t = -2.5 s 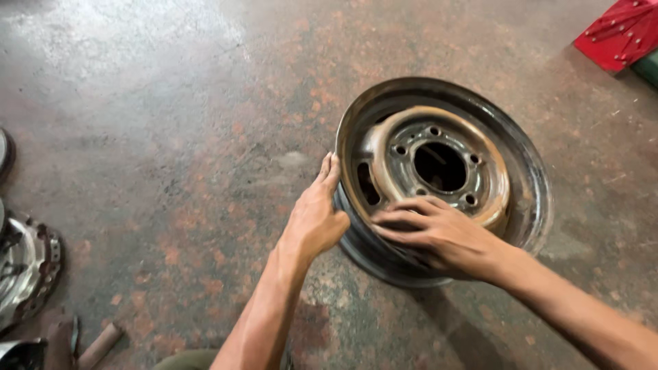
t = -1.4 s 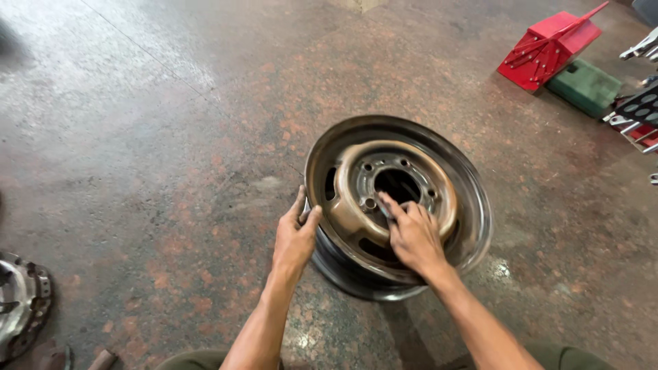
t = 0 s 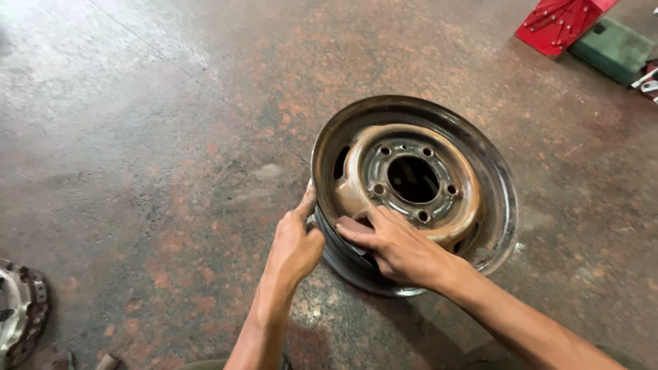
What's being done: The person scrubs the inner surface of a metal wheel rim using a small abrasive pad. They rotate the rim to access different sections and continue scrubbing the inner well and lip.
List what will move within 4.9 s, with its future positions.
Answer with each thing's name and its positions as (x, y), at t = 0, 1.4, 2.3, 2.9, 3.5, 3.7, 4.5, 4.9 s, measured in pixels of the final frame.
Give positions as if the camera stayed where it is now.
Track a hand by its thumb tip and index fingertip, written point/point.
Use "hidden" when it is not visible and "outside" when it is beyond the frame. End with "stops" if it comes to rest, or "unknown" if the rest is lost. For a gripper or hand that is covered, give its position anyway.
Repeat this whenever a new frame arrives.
small brown abrasive pad: (352, 233) (325, 190) (338, 234) (325, 200) (341, 194) (335, 204) (334, 201) (332, 196)
left hand: (315, 226)/(315, 184) (307, 234)/(309, 185) (309, 230)/(310, 185) (307, 230)/(307, 184) (309, 218)/(313, 185) (305, 216)/(308, 185) (305, 225)/(308, 190) (306, 226)/(308, 188)
right hand: (374, 245)/(337, 226) (336, 192)/(313, 172) (351, 232)/(319, 210) (345, 213)/(314, 188) (339, 197)/(342, 188) (328, 210)/(335, 194) (328, 207)/(332, 205) (321, 196)/(328, 201)

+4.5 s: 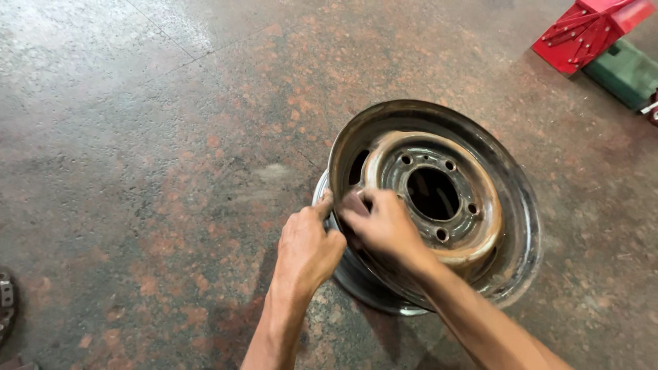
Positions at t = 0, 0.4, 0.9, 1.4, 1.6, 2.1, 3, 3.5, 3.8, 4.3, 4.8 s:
rusty steel wheel rim: (432, 206) (434, 205) (436, 207) (435, 203) (434, 211) (439, 206) (459, 219) (479, 225) (465, 209) (463, 205) (453, 201)
small brown abrasive pad: (352, 206) (349, 200) (348, 196) (367, 230) (353, 213) (345, 178) (446, 280) (473, 249) (455, 244) (442, 251) (413, 233)
left hand: (325, 233)/(326, 194) (326, 234)/(327, 192) (328, 237)/(326, 192) (329, 233)/(327, 188) (330, 230)/(327, 185) (329, 228)/(328, 181) (374, 233)/(337, 190) (387, 259)/(348, 233) (369, 237)/(339, 217) (373, 238)/(339, 207) (366, 242)/(340, 206)
right hand: (345, 212)/(348, 209) (339, 200)/(344, 205) (341, 200)/(345, 201) (363, 244)/(363, 231) (345, 223)/(346, 210) (339, 185)/(345, 181) (441, 294)/(434, 280) (472, 254)/(465, 243) (457, 253)/(449, 241) (447, 257)/(437, 239) (416, 241)/(402, 216)

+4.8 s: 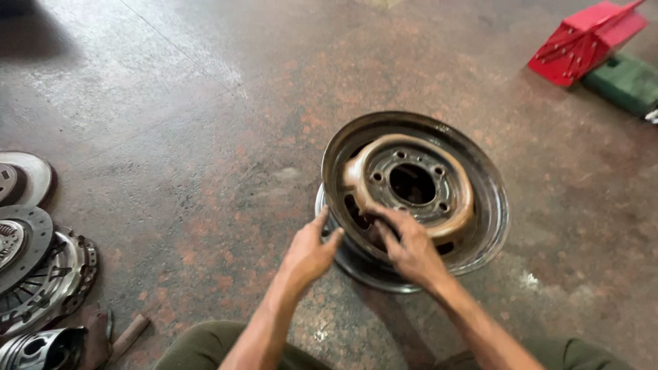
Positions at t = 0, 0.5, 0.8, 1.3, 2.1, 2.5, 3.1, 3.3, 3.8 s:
rusty steel wheel rim: (413, 198) (409, 205) (407, 203) (402, 205) stops
small brown abrasive pad: (372, 218) (345, 222) (338, 223) (330, 204) (335, 219) (339, 226) (323, 192) (348, 239) (342, 236)
left hand: (341, 230)/(323, 203) (344, 243)/(314, 200) (344, 246)/(313, 200) (342, 249)/(312, 205) (339, 250)/(315, 203) (337, 252)/(313, 204) stops
right hand: (374, 224)/(363, 204) (357, 231)/(340, 212) (353, 232)/(336, 212) (353, 222)/(323, 203) (360, 238)/(330, 218) (360, 240)/(332, 220) (335, 206)/(314, 186) (369, 250)/(336, 230) (358, 250)/(332, 233)

